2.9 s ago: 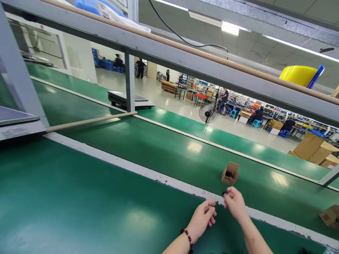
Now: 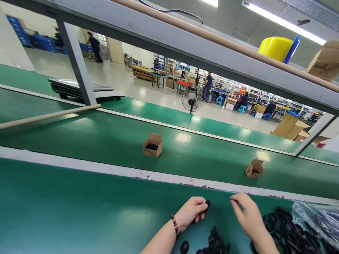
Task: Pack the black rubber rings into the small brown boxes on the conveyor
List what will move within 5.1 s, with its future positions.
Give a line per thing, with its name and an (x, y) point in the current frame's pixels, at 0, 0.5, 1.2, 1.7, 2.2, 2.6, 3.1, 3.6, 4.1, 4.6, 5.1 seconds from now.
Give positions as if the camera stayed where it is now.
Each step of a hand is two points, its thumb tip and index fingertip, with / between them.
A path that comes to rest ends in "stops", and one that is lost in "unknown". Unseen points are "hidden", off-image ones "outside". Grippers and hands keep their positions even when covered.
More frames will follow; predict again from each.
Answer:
black rubber ring: hidden (247, 210) (229, 167) hidden hidden hidden hidden hidden hidden hidden hidden
black oval rubber piece: (184, 247) (184, 247) (184, 247) (184, 247) hidden hidden hidden hidden outside outside (197, 231)
right hand: (233, 203)/(228, 204) (254, 211)/(250, 216) (227, 172)/(229, 171) (230, 199)/(226, 189) (224, 202)/(220, 200) (224, 201)/(219, 197) (227, 201)/(222, 197) (224, 204)/(220, 202) (224, 205)/(220, 202) (224, 205)/(220, 202) (225, 203)/(220, 199)

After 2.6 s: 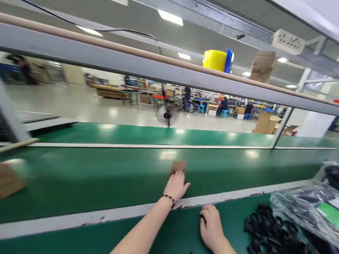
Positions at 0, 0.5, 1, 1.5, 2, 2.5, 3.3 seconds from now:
black oval rubber piece: hidden hidden hidden outside outside outside (187, 222)
left hand: (189, 182)/(187, 173) (177, 185)/(175, 176) outside outside outside outside (190, 219)/(186, 223)

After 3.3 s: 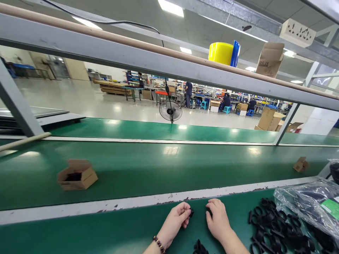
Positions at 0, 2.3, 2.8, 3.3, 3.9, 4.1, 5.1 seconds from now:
black oval rubber piece: (191, 212) (201, 217) (201, 217) (200, 221) (198, 224) stops
black rubber ring: hidden (209, 203) (209, 203) (209, 203) (207, 209) (207, 208) (224, 175)
right hand: (212, 213)/(206, 208) (206, 224)/(206, 220) (206, 221)/(205, 219) (204, 224)/(202, 223) (217, 212)/(212, 207) (211, 217)/(207, 221) (226, 176)/(224, 175)

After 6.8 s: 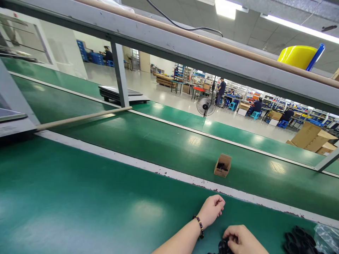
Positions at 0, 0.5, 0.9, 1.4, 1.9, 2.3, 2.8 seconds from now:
black oval rubber piece: (225, 243) (232, 215) (228, 213) (229, 206) (233, 210) (229, 212) (226, 212)
left hand: (225, 203)/(224, 206) (233, 213)/(230, 219) (232, 215)/(226, 217) (229, 205)/(226, 208) (231, 216)/(227, 213) (231, 214)/(227, 214) (233, 212)/(224, 212)
right hand: (232, 243)/(223, 242) (235, 213)/(233, 213) (230, 214)/(228, 216) (236, 210)/(233, 209) (236, 211)/(234, 212) (235, 213)/(232, 216) (263, 226)/(264, 232)

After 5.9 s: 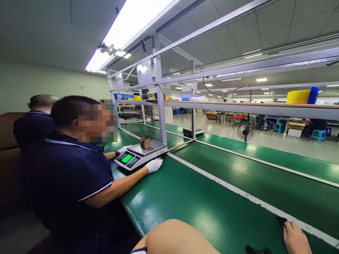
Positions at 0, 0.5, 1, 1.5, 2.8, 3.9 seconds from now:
black oval rubber piece: hidden hidden (268, 201) (259, 206) (265, 205) hidden
black rubber ring: (281, 222) (282, 224) (287, 222) (318, 201) hidden hidden
right hand: (285, 230)/(280, 229) (289, 232)/(280, 225) (294, 233)/(285, 230) (329, 207)/(320, 205) (265, 207)/(266, 206) (276, 252)/(268, 242)

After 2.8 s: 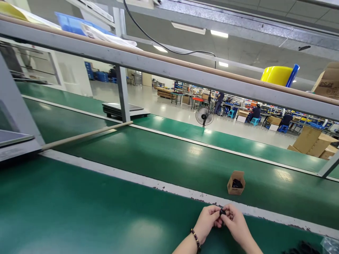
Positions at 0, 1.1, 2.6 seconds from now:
black oval rubber piece: hidden outside (230, 229)
left hand: (223, 211)/(223, 214) (221, 219)/(224, 221) (233, 227)/(228, 231)
right hand: (223, 214)/(223, 213) outside (229, 239)/(231, 234)

